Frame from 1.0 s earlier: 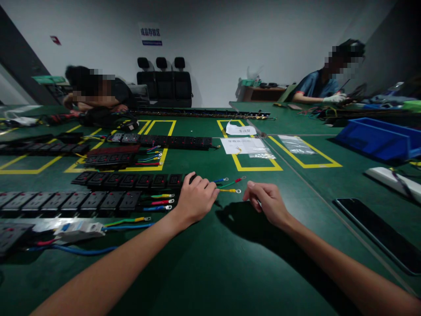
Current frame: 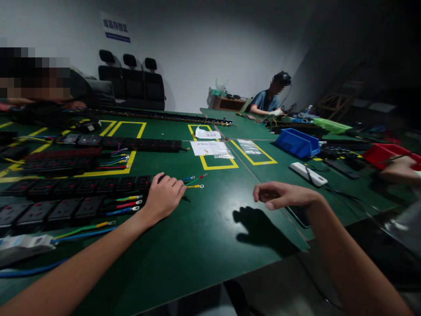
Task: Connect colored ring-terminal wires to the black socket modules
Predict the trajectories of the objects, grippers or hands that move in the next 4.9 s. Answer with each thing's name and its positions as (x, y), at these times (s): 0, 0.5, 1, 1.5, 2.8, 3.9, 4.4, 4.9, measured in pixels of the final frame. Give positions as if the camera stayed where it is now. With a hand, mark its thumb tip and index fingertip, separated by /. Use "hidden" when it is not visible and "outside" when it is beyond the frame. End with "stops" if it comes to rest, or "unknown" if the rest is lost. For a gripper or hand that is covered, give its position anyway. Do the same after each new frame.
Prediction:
right hand: (267, 207)/(258, 203) (304, 210)/(306, 210) (303, 207)/(307, 210) (296, 192)/(300, 197) (199, 184)/(199, 182) (199, 180)/(200, 180) stops

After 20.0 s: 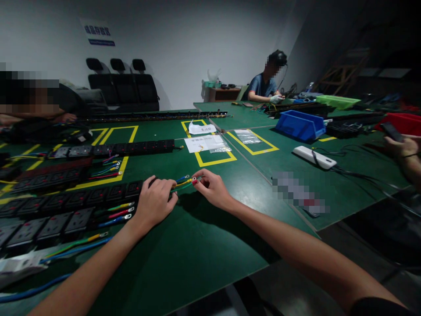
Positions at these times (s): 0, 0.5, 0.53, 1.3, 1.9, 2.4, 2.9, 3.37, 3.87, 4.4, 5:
left hand: (174, 192)/(176, 187) (173, 190)/(175, 189) (173, 190)/(175, 189) (175, 193)/(177, 188) (174, 194)/(178, 181) (174, 193)/(175, 177) (174, 194)/(177, 179) (179, 195)/(176, 188) stops
right hand: (193, 182)/(193, 181) (190, 185)/(190, 179) (190, 185)/(190, 177) (199, 189)/(188, 175) (188, 197)/(180, 175) (198, 173)/(198, 177) (199, 178)/(192, 167) (197, 179)/(193, 175) (199, 174)/(195, 177) (197, 177)/(204, 188) (198, 173)/(200, 187)

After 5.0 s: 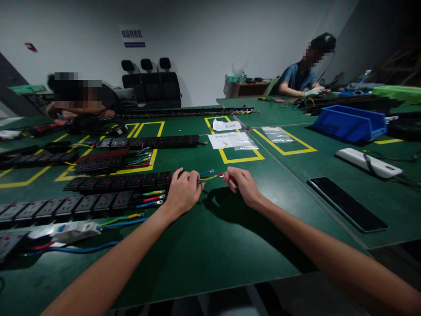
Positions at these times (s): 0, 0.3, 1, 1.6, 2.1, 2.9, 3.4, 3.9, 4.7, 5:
right hand: (227, 168)/(226, 181) (224, 170)/(225, 179) (222, 173)/(223, 176) (223, 173)/(221, 163) (222, 175)/(217, 171) (217, 180)/(216, 177) (235, 161)/(227, 158) (218, 183)/(216, 181) (223, 178)/(218, 170) (223, 180)/(220, 176)

